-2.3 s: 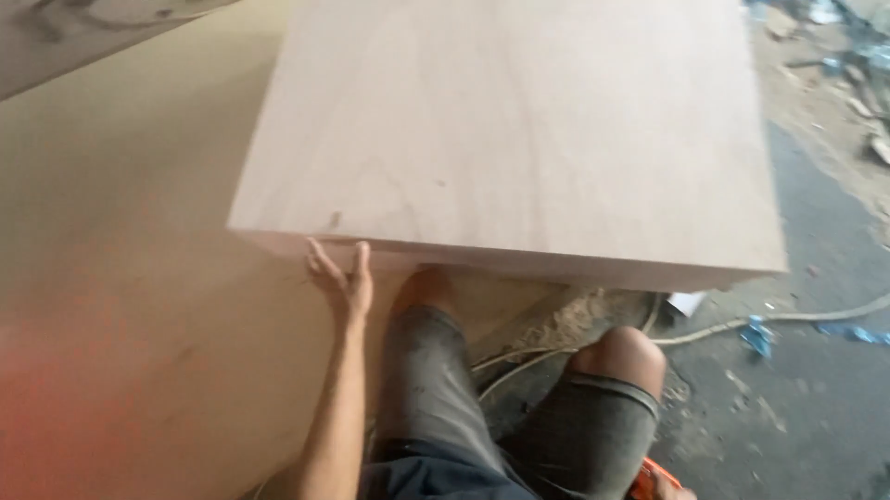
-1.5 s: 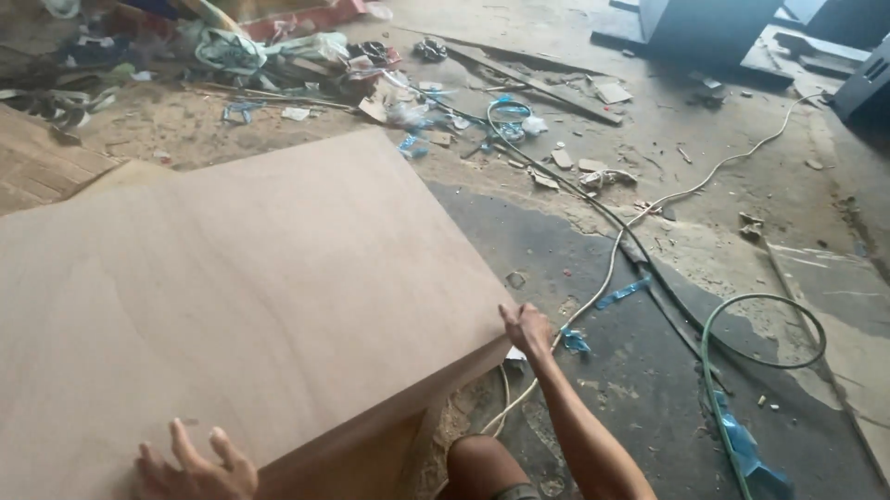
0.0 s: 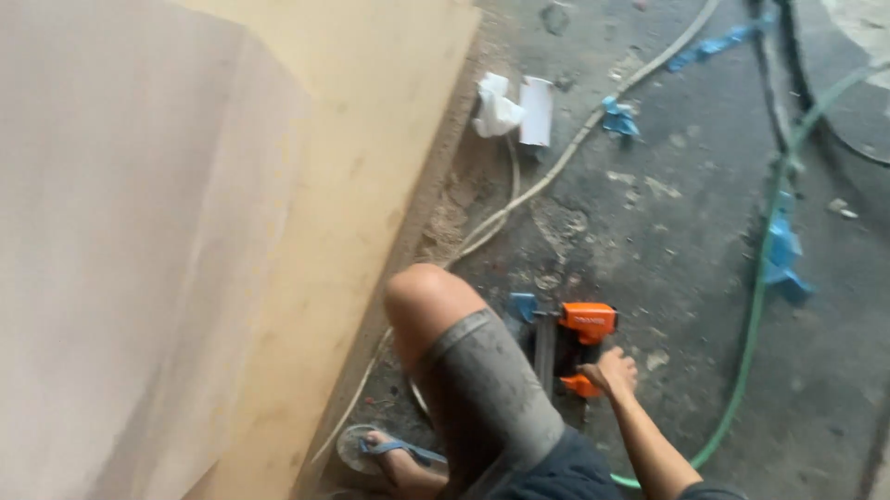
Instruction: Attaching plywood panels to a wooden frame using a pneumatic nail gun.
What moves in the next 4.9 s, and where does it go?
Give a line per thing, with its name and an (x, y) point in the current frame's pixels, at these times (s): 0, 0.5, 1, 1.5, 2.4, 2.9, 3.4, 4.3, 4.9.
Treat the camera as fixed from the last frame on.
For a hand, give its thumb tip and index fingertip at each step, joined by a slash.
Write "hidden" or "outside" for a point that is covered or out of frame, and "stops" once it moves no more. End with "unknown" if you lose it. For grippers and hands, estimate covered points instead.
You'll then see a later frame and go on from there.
orange pneumatic nail gun: (574, 340) (559, 334) (535, 324) (443, 318) (128, 388) outside outside outside outside

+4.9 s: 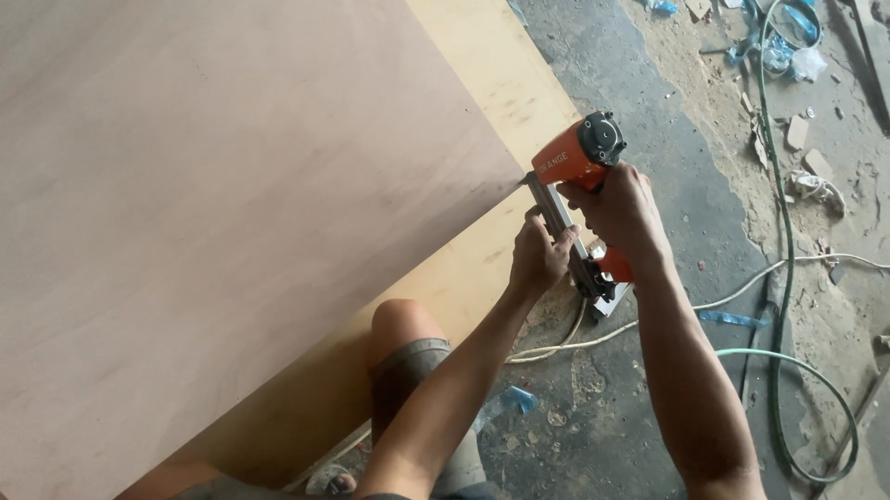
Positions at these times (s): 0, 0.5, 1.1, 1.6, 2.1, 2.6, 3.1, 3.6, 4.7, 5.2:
orange pneumatic nail gun: (578, 197) (570, 204) (553, 219) (540, 228) (518, 245) (497, 262) (476, 278) (459, 289) (418, 320) (392, 339)
left hand: (576, 230)/(540, 213) (567, 238)/(533, 223) (551, 249)/(518, 234) (537, 262)/(506, 248) (519, 276)/(491, 261) (501, 289)/(471, 273) (484, 303)/(456, 288) (469, 316)/(440, 299) (445, 330)/(411, 316) (428, 340)/(381, 327)
right hand: (568, 187)/(582, 195) (555, 198)/(566, 215) (533, 211)/(545, 230) (510, 226)/(526, 245) (487, 250)/(503, 269) (460, 273)/(479, 287) (437, 295)/(456, 309) (414, 311)/(436, 324) (363, 365)/(385, 376) (335, 390)/(356, 398)

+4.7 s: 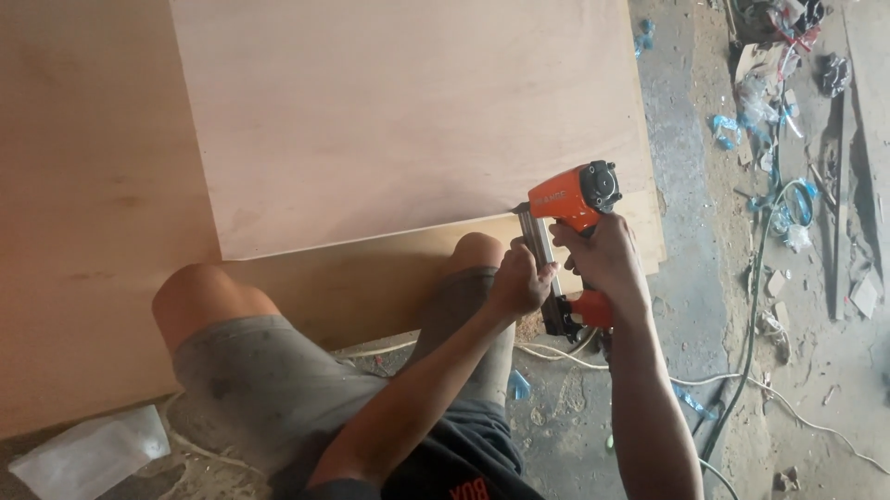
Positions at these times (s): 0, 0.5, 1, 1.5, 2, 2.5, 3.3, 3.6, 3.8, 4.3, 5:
orange pneumatic nail gun: (570, 233) (550, 236) (532, 236) (513, 237) (492, 235) (468, 234) (422, 237) (405, 236) (394, 239) (367, 239) (317, 243)
left hand: (557, 264)/(528, 244) (542, 264)/(506, 239) (527, 268)/(494, 247) (511, 267)/(472, 235) (494, 274)/(453, 247) (474, 274)/(435, 249) (445, 275)/(397, 254) (426, 276)/(380, 258) (422, 277)/(365, 259) (398, 278)/(346, 265) (358, 277)/(310, 271)
right hand: (550, 233)/(557, 251) (529, 238)/(537, 253) (510, 244)/(518, 252) (488, 247)/(495, 255) (480, 248)/(484, 230) (449, 252)/(454, 248) (413, 259)/(414, 242) (396, 260)/(402, 245) (387, 259)/(391, 244) (342, 265)/(349, 246) (290, 274)/(294, 255)

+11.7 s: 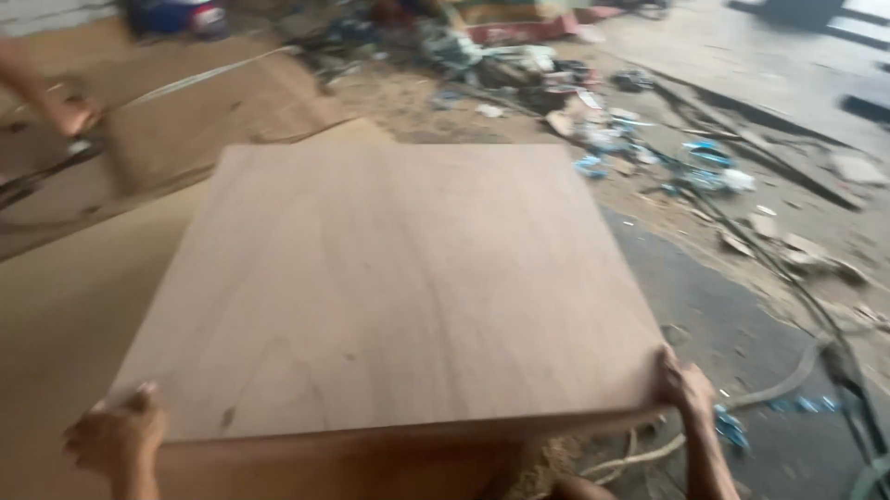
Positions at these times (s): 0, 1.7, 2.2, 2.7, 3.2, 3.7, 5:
plywood box: (396, 285) (256, 323) (319, 355) stops
orange pneumatic nail gun: hidden outside outside outside (656, 329) (625, 273) (584, 289)
right hand: (663, 346)/(673, 387) (537, 279)/(561, 297) outside outside (657, 376)/(681, 366) (622, 291)/(636, 280) (599, 305)/(610, 289)

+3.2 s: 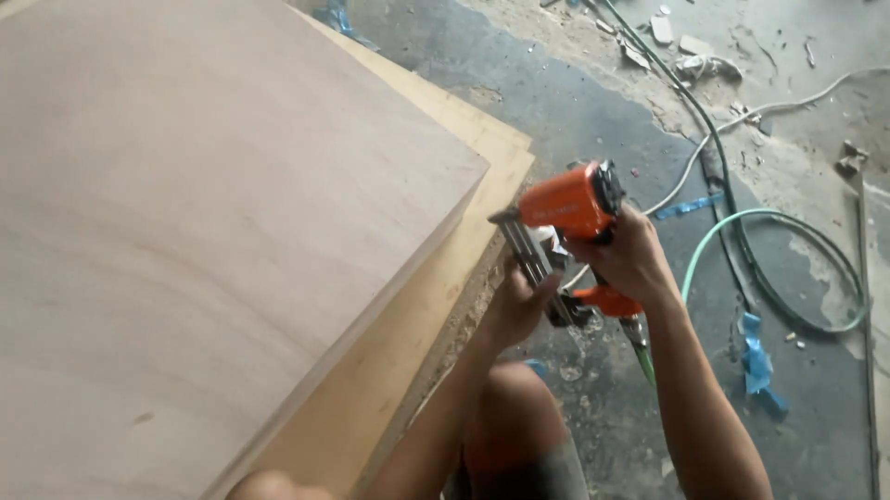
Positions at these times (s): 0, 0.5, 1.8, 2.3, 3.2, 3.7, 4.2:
orange pneumatic nail gun: (563, 236) (523, 142) (475, 177) (442, 206) (366, 266) (316, 302) (266, 339)
left hand: (569, 265)/(529, 250) (553, 194)/(529, 206) (538, 215)/(520, 230) (527, 231)/(511, 248) (501, 263)/(487, 274) (482, 281)/(479, 300) (468, 302)/(464, 325)
right hand: (565, 245)/(589, 228) (525, 150)/(539, 133) (500, 174)/(511, 153) (487, 193)/(499, 171) (452, 230)/(463, 207) (420, 257)/(440, 228) (399, 281)/(424, 258)

